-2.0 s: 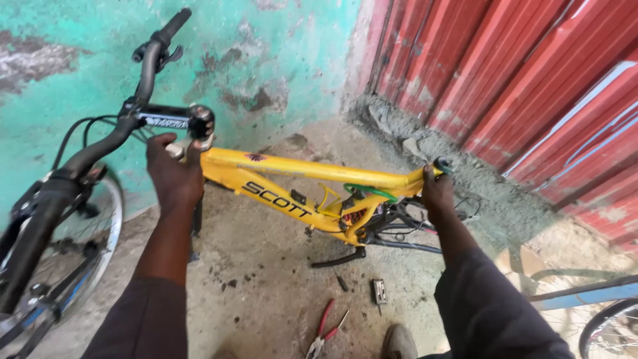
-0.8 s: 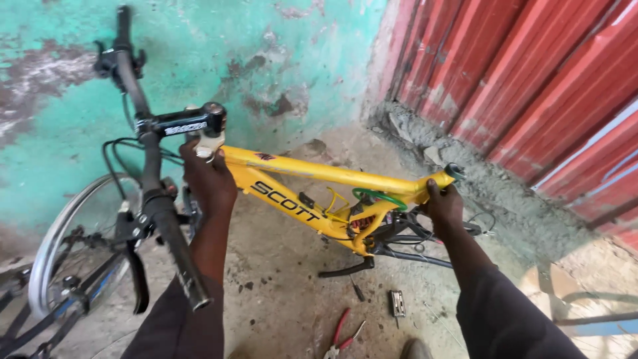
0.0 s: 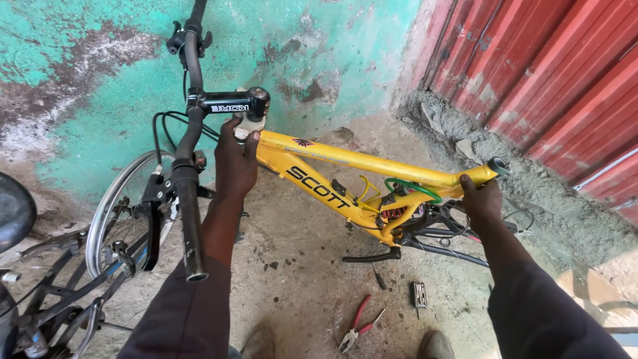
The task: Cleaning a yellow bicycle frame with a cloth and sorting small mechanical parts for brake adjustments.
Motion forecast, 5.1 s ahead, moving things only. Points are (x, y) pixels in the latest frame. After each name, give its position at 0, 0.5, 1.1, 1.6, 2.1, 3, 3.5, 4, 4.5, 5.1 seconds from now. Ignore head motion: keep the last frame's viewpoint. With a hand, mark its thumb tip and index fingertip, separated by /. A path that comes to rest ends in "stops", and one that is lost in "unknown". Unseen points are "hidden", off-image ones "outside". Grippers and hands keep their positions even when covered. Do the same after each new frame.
yellow Scott bicycle frame: (357, 179) (360, 180) (355, 180) (354, 180) (352, 177) (349, 176) (354, 176) (356, 175) (345, 169) (337, 172)
left hand: (253, 130)/(238, 118) (251, 135)/(242, 120) (253, 141)/(240, 119) (259, 142)/(245, 126) (250, 131)/(224, 118) (244, 127)/(240, 114) (252, 121)/(245, 114) (257, 126)/(249, 125) (263, 134)/(221, 129) (419, 219)/(418, 210)
right hand: (467, 176)/(480, 182) (469, 174)/(486, 177) (467, 178)/(477, 180) (466, 178)/(479, 180) (469, 175)/(485, 177) (466, 179)/(468, 182) (472, 173)/(485, 176) (475, 171)/(488, 175) (494, 179)/(496, 180) (497, 248)/(493, 244)

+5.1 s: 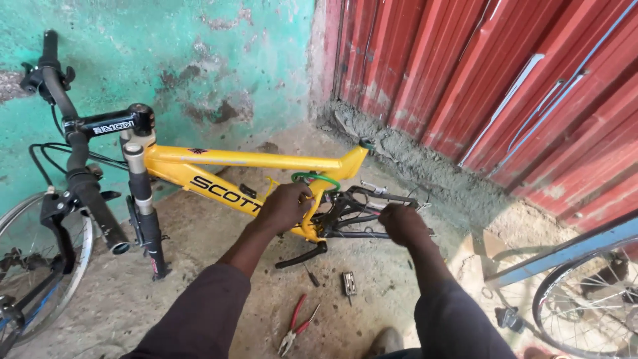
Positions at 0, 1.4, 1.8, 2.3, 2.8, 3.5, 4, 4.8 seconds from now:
left hand: (309, 203)/(309, 196) (345, 189)/(347, 175) (348, 195)/(344, 178) (365, 205)/(348, 175) (362, 207)/(358, 190) (259, 152)/(250, 141) (109, 172)/(55, 188) (46, 189)/(83, 177)
right hand: (383, 218)/(383, 216) (365, 225)/(364, 222) (360, 228)/(361, 225) (358, 230)/(361, 225) (360, 226)/(362, 219) (275, 173)/(266, 166) (220, 194)/(203, 192) (45, 271)/(53, 209)

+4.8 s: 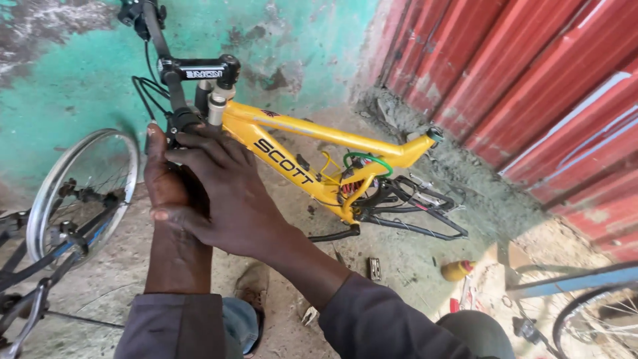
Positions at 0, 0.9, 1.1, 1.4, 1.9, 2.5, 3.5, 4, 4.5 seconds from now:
red-handled pliers: (310, 315) (310, 315) (310, 315) (310, 315) (310, 315) (326, 279) (328, 304) (324, 297) (324, 297)
small black-handled screwdriver: (339, 257) (339, 257) (339, 257) (339, 257) (339, 257) (339, 257) (338, 259) (350, 246) (364, 231)
left hand: (154, 130)/(190, 125) (94, 161)/(155, 155) (153, 191)/(180, 173) (317, 207)/(314, 200) (321, 214)/(317, 214) (321, 301)/(310, 296) (319, 271)/(318, 273) (328, 250)/(320, 249) (343, 229)/(346, 222)
right hand: (156, 216)/(168, 154) (287, 234)/(298, 190) (344, 201)/(343, 179) (418, 179)/(425, 175) (383, 258)/(378, 254) (326, 303)/(324, 295) (333, 280)/(335, 280) (372, 257)/(372, 259) (359, 241)/(357, 243)

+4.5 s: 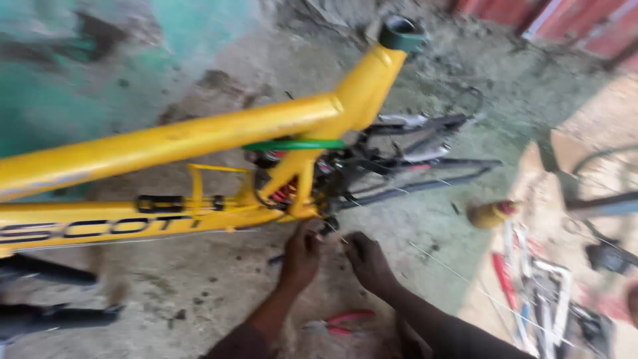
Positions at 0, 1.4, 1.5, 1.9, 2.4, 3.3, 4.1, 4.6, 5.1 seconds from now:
small black-handled screwdriver: (344, 241) (345, 207) (341, 220) (377, 255) hidden hidden hidden hidden hidden
folding hex key multi-tool: hidden hidden hidden hidden (375, 251) (370, 264) stops
left hand: (316, 237)/(317, 222) (333, 239)/(321, 199) (331, 241)/(329, 201) (330, 236)/(317, 194) (333, 235)/(331, 208) (331, 231)/(334, 228) (332, 244)/(330, 227) (275, 226)/(288, 225) (274, 223)/(288, 223)
right hand: (346, 245)/(345, 244) (352, 227)/(349, 211) (349, 231)/(343, 222) (366, 248)/(369, 250) (362, 244)/(364, 231) (339, 184)/(343, 182) (349, 200)/(345, 193) (353, 195)/(344, 194) (349, 197)/(335, 197)

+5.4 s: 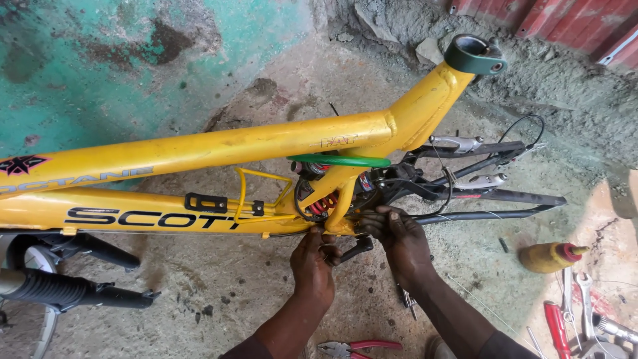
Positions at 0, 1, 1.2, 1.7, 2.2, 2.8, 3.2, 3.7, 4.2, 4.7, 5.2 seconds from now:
red-handled pliers: (354, 349) (354, 349) (354, 349) hidden hidden (362, 344) (369, 285) (378, 288) (386, 293) (383, 301) (392, 299)
small black-handled screwdriver: hidden hidden hidden hidden hidden (424, 265) (434, 252) stops
folding hex key multi-tool: (406, 295) (406, 295) (406, 295) (406, 295) (406, 295) (411, 295) (417, 289) (417, 289) (417, 289) (415, 275) (420, 285)
left hand: (314, 231)/(321, 229) (369, 256)/(367, 234) (376, 258)/(371, 223) (378, 258)/(371, 241) (375, 278)/(373, 264) (336, 342)/(348, 329) (367, 284)/(358, 273) (376, 281)/(374, 283) (384, 296)/(366, 289) (370, 301)/(368, 293) (428, 204)/(448, 166)
right hand: (391, 216)/(379, 212) (393, 218)/(389, 219) (391, 224)/(392, 215) (397, 218)/(393, 218) (410, 230)/(412, 234) (392, 294)/(393, 283) (377, 300)/(378, 294) (373, 307)/(369, 306) (386, 308)/(387, 312) (431, 261)/(418, 257) (457, 145)/(460, 113)

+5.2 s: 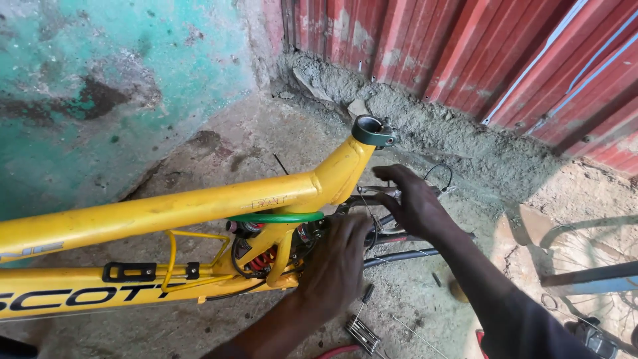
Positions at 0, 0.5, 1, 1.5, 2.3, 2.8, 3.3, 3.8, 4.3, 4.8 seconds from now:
red-handled pliers: (334, 353) (334, 353) (334, 353) (334, 353) (334, 353) (334, 353) (334, 353) (334, 353) outside outside
left hand: (357, 255)/(369, 219) (348, 200)/(352, 184) (357, 200)/(359, 192) (350, 204)/(351, 192) (360, 209)/(356, 201) (353, 205)/(355, 194) (355, 202)/(358, 186) (388, 222)/(393, 200) outside/(322, 353) outside/(340, 348)
right hand: (378, 199)/(377, 171) (375, 193)/(360, 179) (370, 202)/(371, 194) (364, 203)/(375, 197) (366, 203)/(375, 197) (371, 202)/(373, 192) (371, 201)/(373, 186) (425, 248)/(423, 248) (372, 346)/(369, 324) outside/(353, 355)

